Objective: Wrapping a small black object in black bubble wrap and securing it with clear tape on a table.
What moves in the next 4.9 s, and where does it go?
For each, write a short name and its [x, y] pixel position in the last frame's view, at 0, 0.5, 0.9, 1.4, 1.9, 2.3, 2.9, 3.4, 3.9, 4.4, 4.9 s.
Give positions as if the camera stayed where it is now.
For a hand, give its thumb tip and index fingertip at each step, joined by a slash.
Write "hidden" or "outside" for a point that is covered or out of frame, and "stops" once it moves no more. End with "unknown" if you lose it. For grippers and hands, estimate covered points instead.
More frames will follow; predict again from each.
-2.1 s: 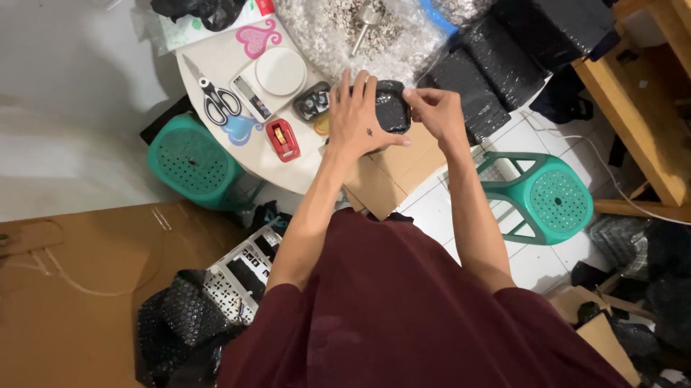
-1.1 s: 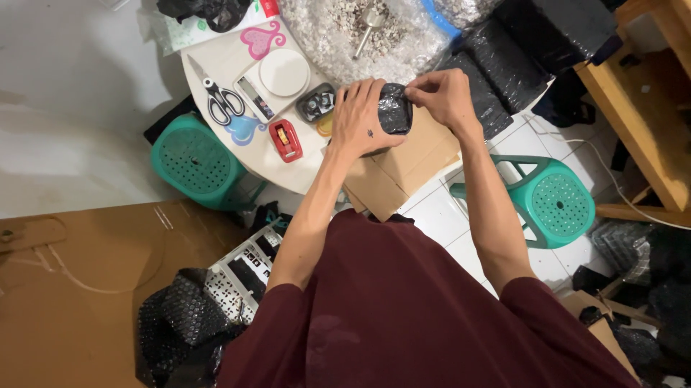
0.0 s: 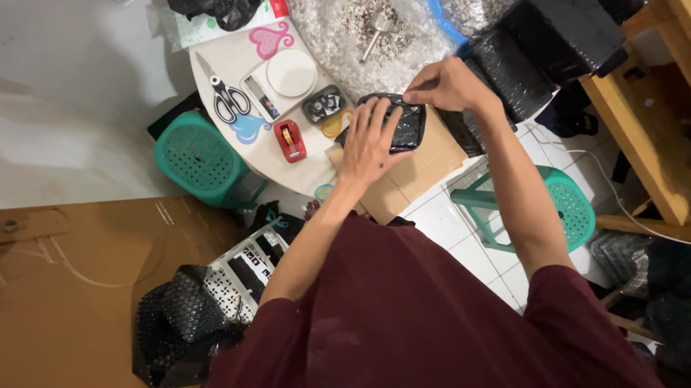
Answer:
left hand: [411, 151]/[397, 108] [415, 156]/[404, 122] [413, 157]/[404, 123] [417, 159]/[406, 125] [415, 155]/[406, 122] [414, 150]/[402, 114] [413, 154]/[406, 109] [415, 154]/[407, 103] [410, 150]/[412, 98] [409, 152]/[409, 100] [406, 154]/[415, 103]
right hand: [404, 99]/[407, 94] [403, 107]/[403, 102] [405, 103]/[408, 102] [407, 106]/[409, 97] [392, 97]/[402, 97] [411, 97]/[417, 98] [413, 96]/[419, 93] [431, 99]/[439, 109] [416, 100]/[421, 107] stops

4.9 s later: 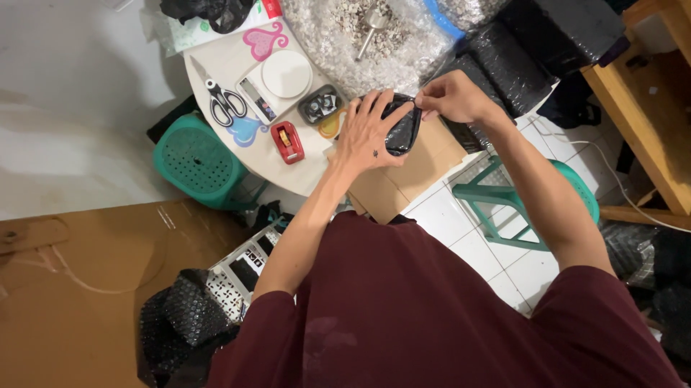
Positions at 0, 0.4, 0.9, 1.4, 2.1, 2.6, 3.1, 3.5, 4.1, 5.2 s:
black plastic-wrapped package: [390, 124] [390, 124] [391, 124] [388, 123] [386, 120] [379, 122] stops
left hand: [402, 154]/[409, 103] [403, 154]/[410, 106] [405, 155]/[413, 105] [402, 150]/[410, 103] [390, 161]/[372, 75] [379, 156]/[379, 85] [378, 151]/[378, 91] [376, 104]/[377, 82] [370, 95]/[373, 82] [358, 90]/[355, 92]
right hand: [414, 101]/[417, 110] [411, 103]/[423, 100] [403, 95]/[403, 95] [404, 89]/[414, 93] [397, 146]/[396, 88] [389, 153]/[383, 86] [385, 147]/[380, 86] [382, 150]/[378, 96] [380, 153]/[383, 106] [384, 148]/[383, 106]

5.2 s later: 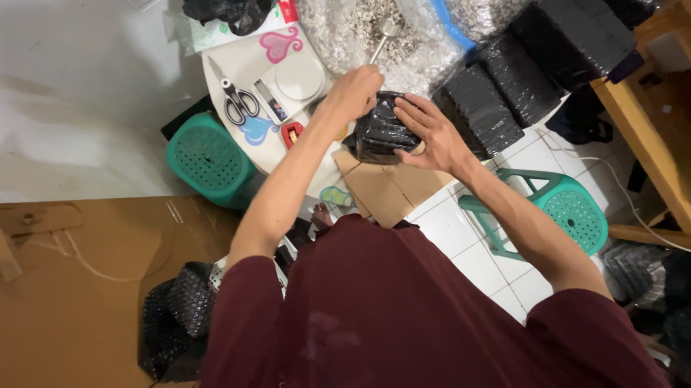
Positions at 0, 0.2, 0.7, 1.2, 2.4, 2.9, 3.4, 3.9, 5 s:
black plastic-wrapped package: [387, 127] [390, 125] [398, 125] [403, 127] [403, 129] [404, 127] [394, 123] [393, 128] [395, 122]
left hand: [371, 93]/[368, 95] [376, 92]/[361, 80] [389, 113]/[367, 102] [397, 120]/[375, 97] [397, 121]/[373, 95] [398, 117]/[375, 93] [379, 103]/[371, 100] [387, 99]/[372, 106] [394, 149]/[373, 75]
right hand: [394, 149]/[395, 107] [397, 140]/[397, 106] [383, 96]/[380, 92] [380, 99]/[395, 98] [380, 94]/[382, 92] [380, 96]/[368, 100] [411, 110]/[416, 95] [417, 102]/[420, 99] [405, 144]/[423, 94]

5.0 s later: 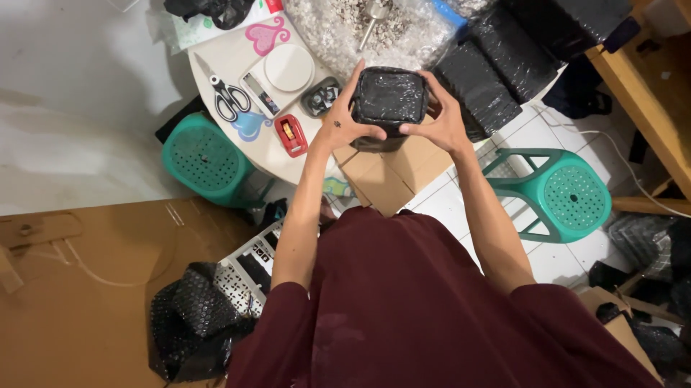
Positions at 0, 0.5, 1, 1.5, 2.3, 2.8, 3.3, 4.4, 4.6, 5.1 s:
black plastic-wrapped package: [388, 105] [405, 126] [408, 123] [390, 135] [384, 114] [384, 108] stops
left hand: [389, 133]/[362, 58] [419, 136]/[386, 57] [375, 134]/[385, 105] [346, 117]/[387, 93] [382, 102]/[368, 93] [388, 118]/[374, 85] [385, 128]/[369, 104] [359, 93]/[354, 81] [351, 94]/[358, 83] [384, 114]/[384, 99]
right hand: [400, 127]/[415, 73] [466, 72]/[438, 58] [460, 63]/[421, 67] [436, 79]/[399, 91] [417, 103]/[408, 119] [407, 107]/[403, 116] [413, 109]/[413, 103] [408, 91]/[408, 86] [400, 96]/[404, 85] [417, 69]/[408, 94]

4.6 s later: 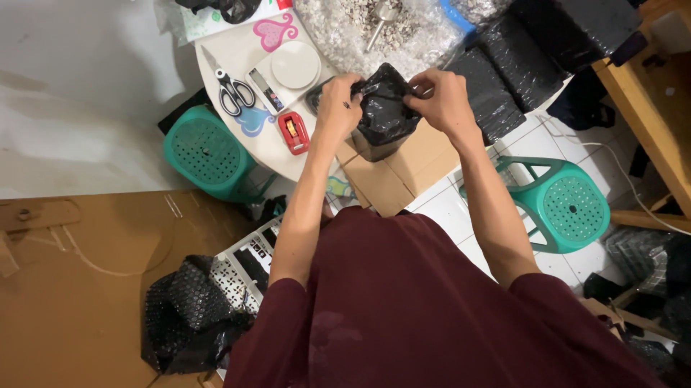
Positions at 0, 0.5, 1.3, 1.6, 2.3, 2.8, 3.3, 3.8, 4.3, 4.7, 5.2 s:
left hand: [356, 94]/[365, 84] [388, 115]/[389, 101] [393, 123]/[398, 107] [393, 123]/[401, 107] [386, 118]/[404, 104] stops
right hand: [406, 98]/[410, 88] [424, 73]/[413, 97] [415, 102]/[419, 108] [414, 105]/[422, 103] [409, 112]/[412, 119] [412, 112]/[415, 125] [412, 113]/[415, 125] [413, 114]/[413, 121] [413, 115]/[420, 121] [415, 119]/[419, 120] [410, 113]/[413, 118]

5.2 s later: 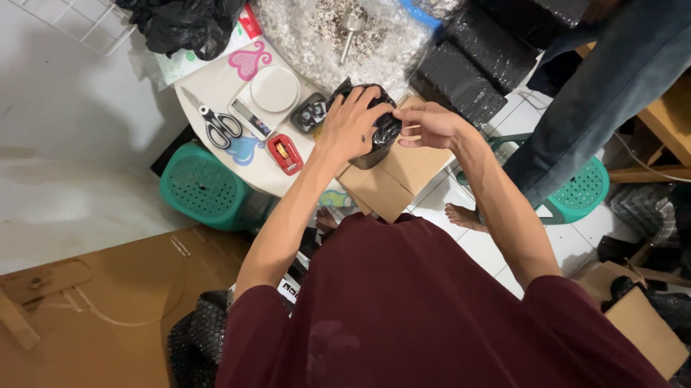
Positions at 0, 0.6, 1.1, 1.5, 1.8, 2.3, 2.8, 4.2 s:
left hand: [373, 128]/[387, 113] [372, 128]/[387, 113] [372, 134]/[385, 126] [376, 146]/[394, 135] [370, 140]/[387, 129] [368, 134]/[385, 127] [372, 136]/[386, 129] [389, 123]/[376, 102]
right hand: [393, 116]/[398, 120] [389, 101]/[391, 103] [379, 108]/[382, 110] [390, 115]/[398, 116] [379, 110]/[387, 111] [390, 113]/[389, 110] [390, 113]/[393, 106] [384, 108]/[385, 99]

